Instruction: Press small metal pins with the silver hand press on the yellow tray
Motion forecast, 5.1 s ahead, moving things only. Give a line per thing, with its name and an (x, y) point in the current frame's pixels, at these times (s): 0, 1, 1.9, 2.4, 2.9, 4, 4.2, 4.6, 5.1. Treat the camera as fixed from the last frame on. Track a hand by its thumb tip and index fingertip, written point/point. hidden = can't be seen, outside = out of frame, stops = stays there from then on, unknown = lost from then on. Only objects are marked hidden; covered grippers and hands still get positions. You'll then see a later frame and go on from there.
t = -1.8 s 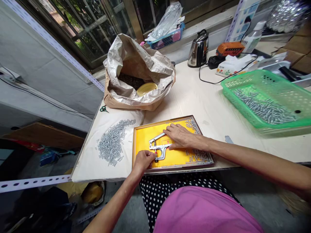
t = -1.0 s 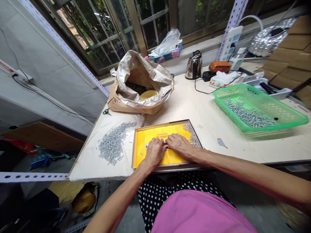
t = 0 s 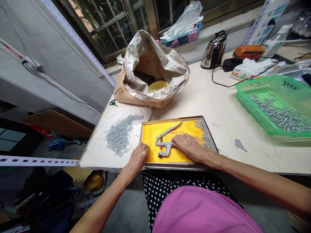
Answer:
silver hand press: (167, 144) (179, 139) (188, 146) (177, 138) (174, 134) (169, 138) (173, 125) (173, 132) (169, 139)
small metal pin: (161, 151) (171, 145) (179, 154) (169, 144) hidden hidden hidden hidden (160, 144)
left hand: (146, 151)/(149, 153) (174, 144)/(167, 143) (180, 152)/(175, 152) (171, 144)/(166, 144) (172, 146)/(174, 145) (155, 139)/(155, 139) (158, 140)/(157, 144) (154, 138)/(152, 139) (162, 142)/(160, 143)
right hand: (174, 145)/(175, 146) (187, 140)/(187, 142) (201, 151)/(196, 150) (183, 140)/(182, 141) (180, 138)/(180, 140) (182, 124)/(183, 126) (192, 114)/(191, 114) (188, 119)/(189, 120) (178, 124)/(180, 126)

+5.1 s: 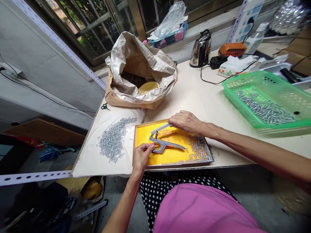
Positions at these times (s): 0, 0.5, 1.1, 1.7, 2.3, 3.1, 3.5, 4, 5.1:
left hand: (155, 145)/(154, 146) (157, 147)/(155, 150) (156, 149)/(155, 150) (155, 149)/(155, 152) (153, 148)/(153, 149) (164, 141)/(162, 138) (165, 141)/(163, 133) (131, 143)/(135, 144) (136, 139)/(136, 139)
right hand: (170, 125)/(172, 126) (169, 125)/(172, 127) (169, 148)/(165, 124) (170, 145)/(167, 129) (170, 143)/(165, 131) (171, 137)/(168, 138) (169, 142)/(167, 140) (171, 142)/(171, 146) (175, 139)/(172, 142)

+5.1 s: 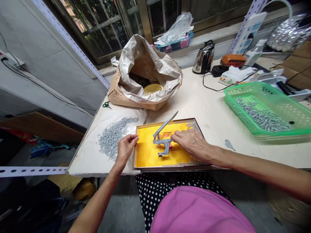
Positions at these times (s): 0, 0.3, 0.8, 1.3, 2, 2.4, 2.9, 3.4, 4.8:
silver hand press: (166, 140) (175, 144) (182, 129) (166, 143) (165, 144) (165, 144) (166, 144) (167, 144) (169, 141)
small metal pin: (138, 137) (151, 151) (159, 144) (159, 150) (159, 151) (159, 152) (159, 151) (159, 152) hidden
left hand: (138, 138)/(138, 138) (154, 148)/(150, 149) (164, 143)/(160, 143) (160, 148)/(158, 150) (161, 150)/(158, 155) (162, 151)/(157, 155) (163, 151)/(158, 154) (163, 151)/(158, 155) (168, 144)/(168, 133)
right hand: (178, 140)/(175, 143) (187, 142)/(185, 146) (196, 132)/(194, 132) (176, 144)/(175, 146) (174, 145)/(173, 146) (174, 145)/(173, 147) (174, 145)/(173, 148) (172, 147)/(169, 137) (173, 146)/(172, 133)

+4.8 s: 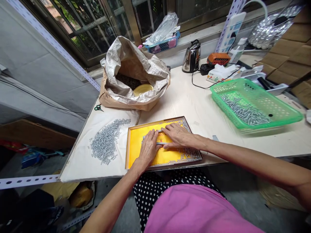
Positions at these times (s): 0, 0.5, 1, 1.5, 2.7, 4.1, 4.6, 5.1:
silver hand press: (159, 141) (152, 143) (167, 133) (151, 138) (168, 134) (157, 137) (156, 141) (156, 142)
small metal pin: hidden hidden hidden hidden (131, 141) (146, 144) (148, 148) (148, 149)
left hand: (159, 144)/(159, 133) (174, 155)/(174, 154) (115, 143)/(116, 145) (115, 143)/(116, 145) (133, 144)/(132, 142) (146, 143)/(146, 144) (147, 147)/(147, 150) (150, 148)/(148, 151)
right hand: (163, 146)/(162, 133) (162, 129)/(162, 131) (180, 121)/(178, 120) (165, 126)/(165, 128) (183, 118)/(185, 120) (163, 120)/(165, 123) (160, 123)/(162, 125) (160, 126)/(161, 127)

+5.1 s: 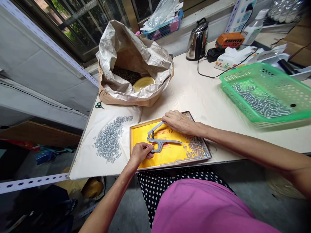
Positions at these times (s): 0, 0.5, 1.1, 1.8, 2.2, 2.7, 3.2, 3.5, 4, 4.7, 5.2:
silver hand press: (160, 140) (161, 141) (160, 142) (161, 142) (161, 142) (161, 142) (162, 140) (161, 138) (156, 144) (170, 139) (159, 148)
left hand: (155, 146)/(153, 149) (156, 147)/(153, 150) (154, 147)/(153, 150) (153, 147)/(152, 150) (154, 147)/(152, 150) (151, 147)/(150, 149) (160, 143)/(159, 131) (161, 141)/(159, 140) (128, 134)/(130, 132) (121, 136)/(122, 136) (121, 138)/(124, 140)
right hand: (164, 123)/(165, 124) (166, 145)/(161, 124) (170, 146)/(161, 126) (168, 148)/(162, 125) (169, 146)/(164, 127) (170, 144)/(165, 129) (166, 139)/(163, 129) (167, 137)/(167, 138) (162, 143)/(165, 142) (180, 141)/(180, 143) (172, 145)/(170, 149)

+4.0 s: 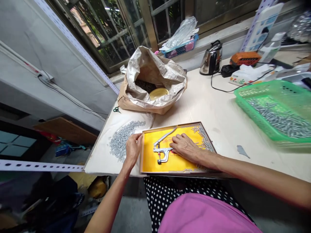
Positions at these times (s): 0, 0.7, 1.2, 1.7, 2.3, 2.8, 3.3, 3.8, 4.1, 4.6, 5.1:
silver hand press: (165, 149) (180, 145) (169, 153) (174, 145) (169, 147) (169, 147) (170, 148) (170, 148) (169, 145) (175, 145) (167, 151)
small metal pin: hidden hidden hidden hidden (162, 153) (163, 154) (163, 155) (163, 156) (163, 157) (162, 158) (162, 160)
left hand: (141, 136)/(142, 135) (133, 138)/(134, 138) (133, 139)/(136, 142) (132, 143)/(135, 144) (161, 152)/(161, 154) (163, 154)/(160, 158) (165, 156)/(160, 159) (166, 155)/(161, 159) (168, 152)/(165, 145) (175, 148)/(173, 145) (153, 142)/(154, 139)
right hand: (172, 149)/(174, 149) (190, 149)/(190, 151) (182, 152)/(180, 155) (185, 146)/(183, 149) (177, 147)/(177, 148) (178, 147)/(178, 150) (176, 150)/(176, 148) (178, 150)/(175, 134) (178, 150)/(177, 139) (179, 144)/(179, 144) (174, 150)/(175, 150)

